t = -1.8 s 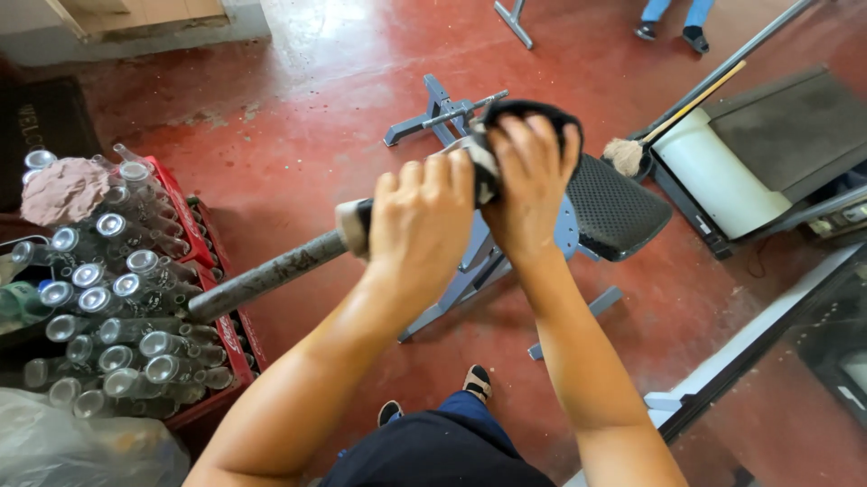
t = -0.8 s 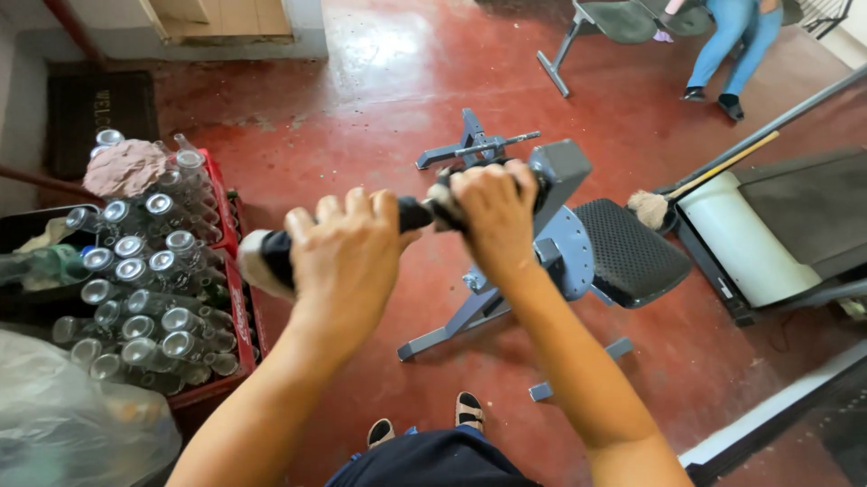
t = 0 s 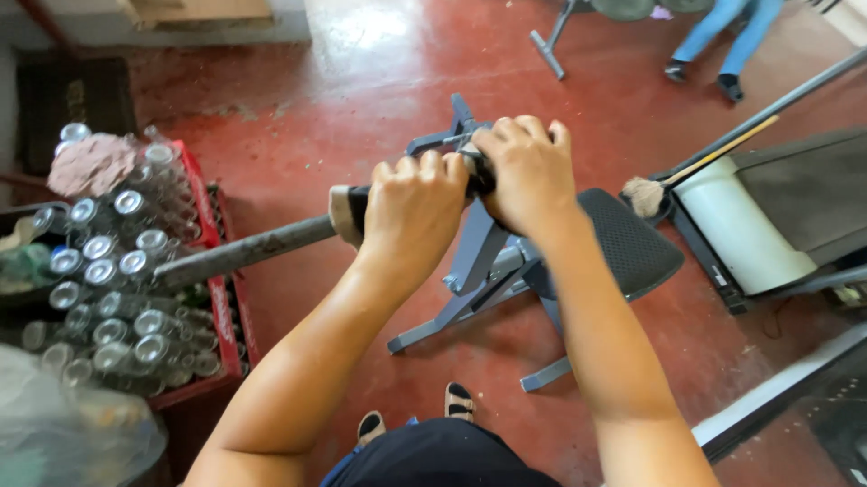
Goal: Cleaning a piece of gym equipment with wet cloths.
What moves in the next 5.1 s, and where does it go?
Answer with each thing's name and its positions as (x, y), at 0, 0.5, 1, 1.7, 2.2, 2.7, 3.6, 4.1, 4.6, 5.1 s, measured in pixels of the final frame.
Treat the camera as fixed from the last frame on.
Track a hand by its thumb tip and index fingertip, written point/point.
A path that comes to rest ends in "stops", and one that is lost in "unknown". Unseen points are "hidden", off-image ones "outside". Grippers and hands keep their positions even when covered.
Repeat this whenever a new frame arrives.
black and beige cloth: (352, 214) (257, 260) (287, 262) (411, 245) (467, 237) (453, 280) (450, 235) (460, 237) (480, 248) (482, 259)
black striped cloth: (485, 165) (445, 197) (440, 200) (428, 163) (514, 211) (484, 270) (494, 258) (492, 266) (546, 246) (554, 251)
gray machine lever arm with handle bar: (494, 169) (494, 169) (494, 169) (494, 169) (478, 190) (482, 214) (480, 247) (492, 251) (490, 248) (500, 260)
left hand: (438, 175)/(440, 171) (396, 239)/(383, 208) (282, 238)/(273, 233) (433, 199)/(418, 172) (496, 249)/(467, 200) (460, 256)/(463, 221) (438, 247)/(461, 225) (450, 220)/(477, 219) (462, 245)/(496, 226) (465, 249)/(499, 241)
right hand: (476, 186)/(477, 139) (430, 190)/(441, 177) (431, 188)/(434, 178) (438, 210)/(438, 126) (486, 235)/(495, 189) (501, 248)/(495, 229) (490, 291)/(514, 262) (482, 284)/(474, 267) (574, 279)/(554, 234) (592, 291)/(565, 251)

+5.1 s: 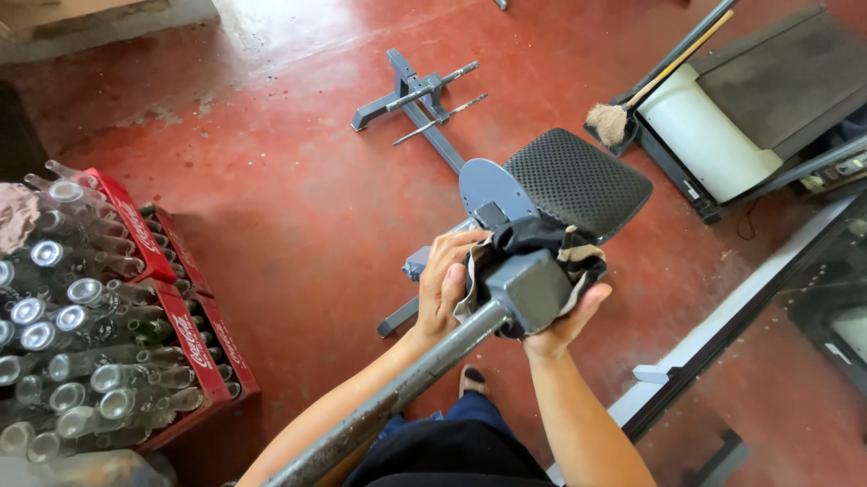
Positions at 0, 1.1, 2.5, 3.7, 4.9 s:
black and beige cloth: (477, 271) (508, 334) (423, 286) (405, 287) (443, 301)
black striped cloth: (555, 250) (546, 320) hidden hidden (526, 387)
gray machine lever arm with handle bar: (508, 303) (594, 412) (559, 380) (558, 375) (576, 386)
left hand: (457, 265)/(491, 244) (499, 319)/(511, 314) (401, 275)/(406, 259) (377, 284)/(386, 271) (417, 284)/(427, 275)
right hand: (604, 292)/(567, 248) (569, 316)/(531, 305) (467, 305)/(462, 300) (459, 296)/(442, 289) (521, 321)/(506, 338)

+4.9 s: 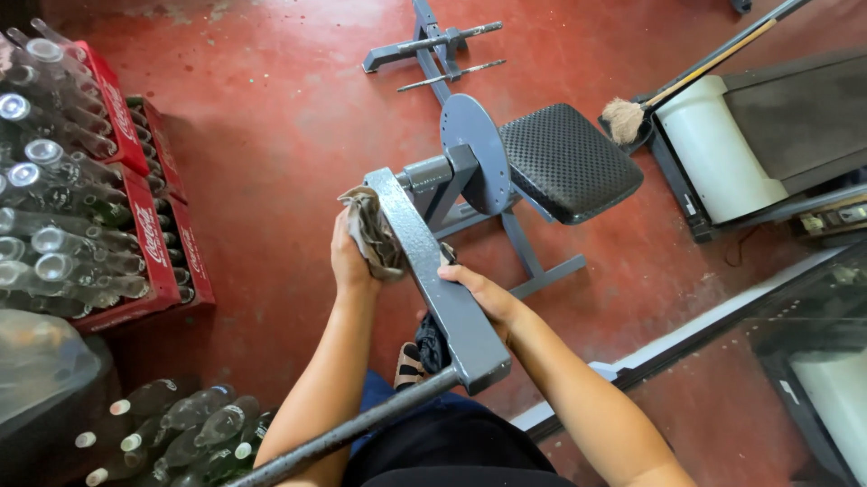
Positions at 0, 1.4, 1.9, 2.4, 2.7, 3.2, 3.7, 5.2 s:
black and beige cloth: (374, 233) (387, 389) (372, 340) (382, 253) (407, 169) (444, 178) (448, 185) (440, 187)
black striped cloth: (436, 335) (473, 340) (437, 264) (423, 260) (438, 249) (533, 164) (470, 213) (436, 137)
gray machine lever arm with handle bar: (458, 325) (448, 344) (429, 289) (405, 235) (369, 160) stops
left hand: (351, 208)/(364, 203) (390, 370)/(401, 358) (361, 308)/(372, 302) (371, 235)/(383, 233) (398, 161)/(402, 153) (449, 181)/(443, 151) (450, 172)/(435, 173) (442, 175)/(429, 175)
right hand: (446, 271)/(432, 288) (462, 304)/(450, 316) (427, 256)/(430, 271) (422, 230)/(416, 256) (459, 222)/(448, 221) (569, 167)/(552, 148) (459, 232)/(462, 207) (444, 149)/(434, 133)

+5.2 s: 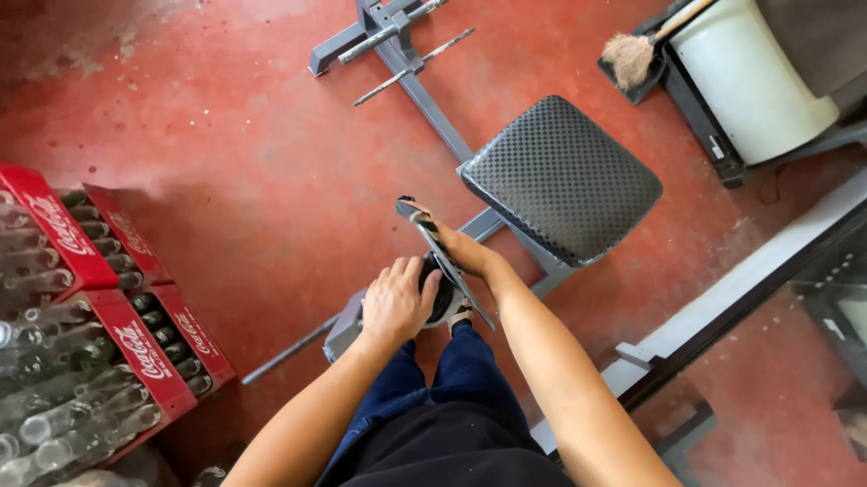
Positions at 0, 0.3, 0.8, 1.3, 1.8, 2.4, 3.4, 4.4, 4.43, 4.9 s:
black and beige cloth: (436, 287) (424, 287) (416, 293) (400, 288) (412, 278) (432, 258) (416, 251) (425, 304) (426, 304) (419, 298)
black striped cloth: (417, 216) (466, 278) (438, 256) (419, 234) (417, 231) (456, 251) (469, 305) (478, 329) (480, 327) (462, 268)
left hand: (436, 276)/(420, 267) (425, 253)/(422, 268) (419, 258)/(423, 262) (417, 253)/(420, 264) (418, 257)/(421, 263) (418, 260)/(422, 232) (403, 235)/(402, 210) (422, 335)/(408, 276) (421, 335)/(407, 277) (424, 312)/(396, 290)
right hand: (431, 234)/(413, 207) (475, 308)/(461, 276) (436, 269)/(425, 232) (421, 253)/(419, 217) (422, 249)/(418, 220) (459, 246)/(442, 238) (457, 288)/(450, 279) (496, 295)/(487, 301) (499, 299)/(492, 303) (454, 302)/(462, 245)

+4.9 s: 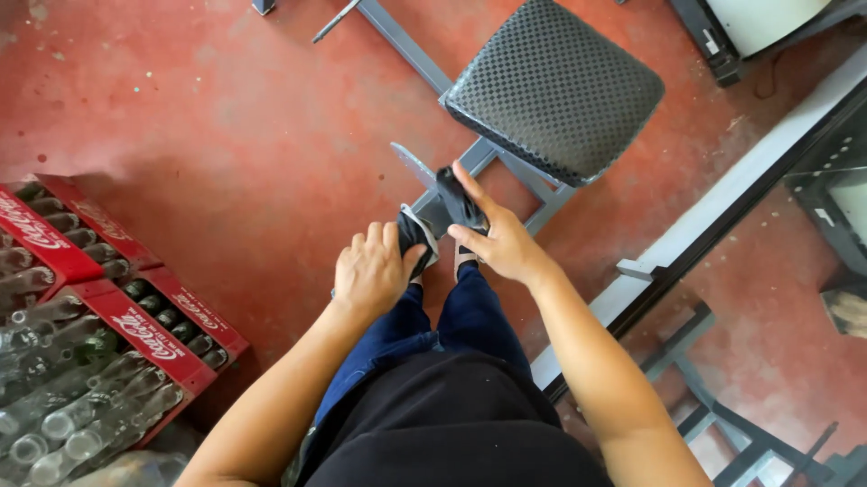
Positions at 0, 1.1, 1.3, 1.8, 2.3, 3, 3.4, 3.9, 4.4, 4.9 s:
black and beige cloth: (416, 239) (378, 219) (379, 216) (372, 187) (373, 191) (308, 238) (523, 198) (550, 162) (487, 196) (407, 197)
black striped cloth: (461, 200) (416, 246) (416, 244) (418, 239) (419, 233) (504, 245) (577, 168) (642, 133) (588, 106) (483, 122)
left hand: (423, 253)/(390, 233) (383, 224)/(359, 224) (382, 211)/(359, 215) (375, 192)/(355, 197) (377, 189)/(359, 198) (324, 257)/(321, 236) (556, 229)/(488, 181) (564, 152)/(534, 131) (489, 189)/(484, 198) (423, 190)/(400, 183)
right hand: (455, 238)/(459, 174) (391, 271)/(397, 251) (365, 267)/(374, 252) (386, 245)/(393, 250) (442, 220)/(438, 243) (550, 226)/(532, 227) (601, 142)/(564, 135) (628, 103)/(603, 98) (577, 92)/(568, 90) (496, 161)/(474, 129)

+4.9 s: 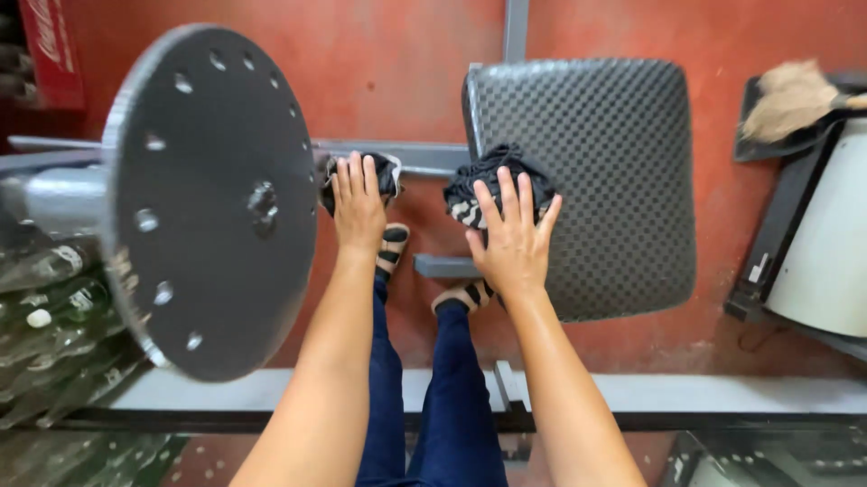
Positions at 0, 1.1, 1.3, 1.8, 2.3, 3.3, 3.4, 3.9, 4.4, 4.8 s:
black and beige cloth: (363, 180) (448, 214) (432, 201) (362, 205) (427, 240) (534, 243) (526, 199) (561, 250) (609, 235) (599, 98)
black striped cloth: (496, 189) (500, 186) (500, 189) (502, 194) (493, 197) (639, 251) (648, 251) (664, 247) (679, 238) (690, 243)
left hand: (385, 188)/(369, 161) (446, 216)/(443, 212) (445, 202)/(445, 207) (380, 198)/(387, 179) (452, 211)/(452, 191) (551, 225)/(543, 197) (542, 178)/(534, 153) (587, 285)/(608, 241) (634, 265)/(661, 236) (631, 127)/(634, 95)
right hand: (472, 237)/(477, 188) (476, 227)/(474, 180) (478, 228)/(477, 184) (479, 234)/(479, 189) (472, 226)/(476, 198) (627, 282)/(652, 244) (643, 280)/(661, 248) (659, 262)/(679, 240) (664, 252)/(683, 239) (681, 252)/(695, 239)

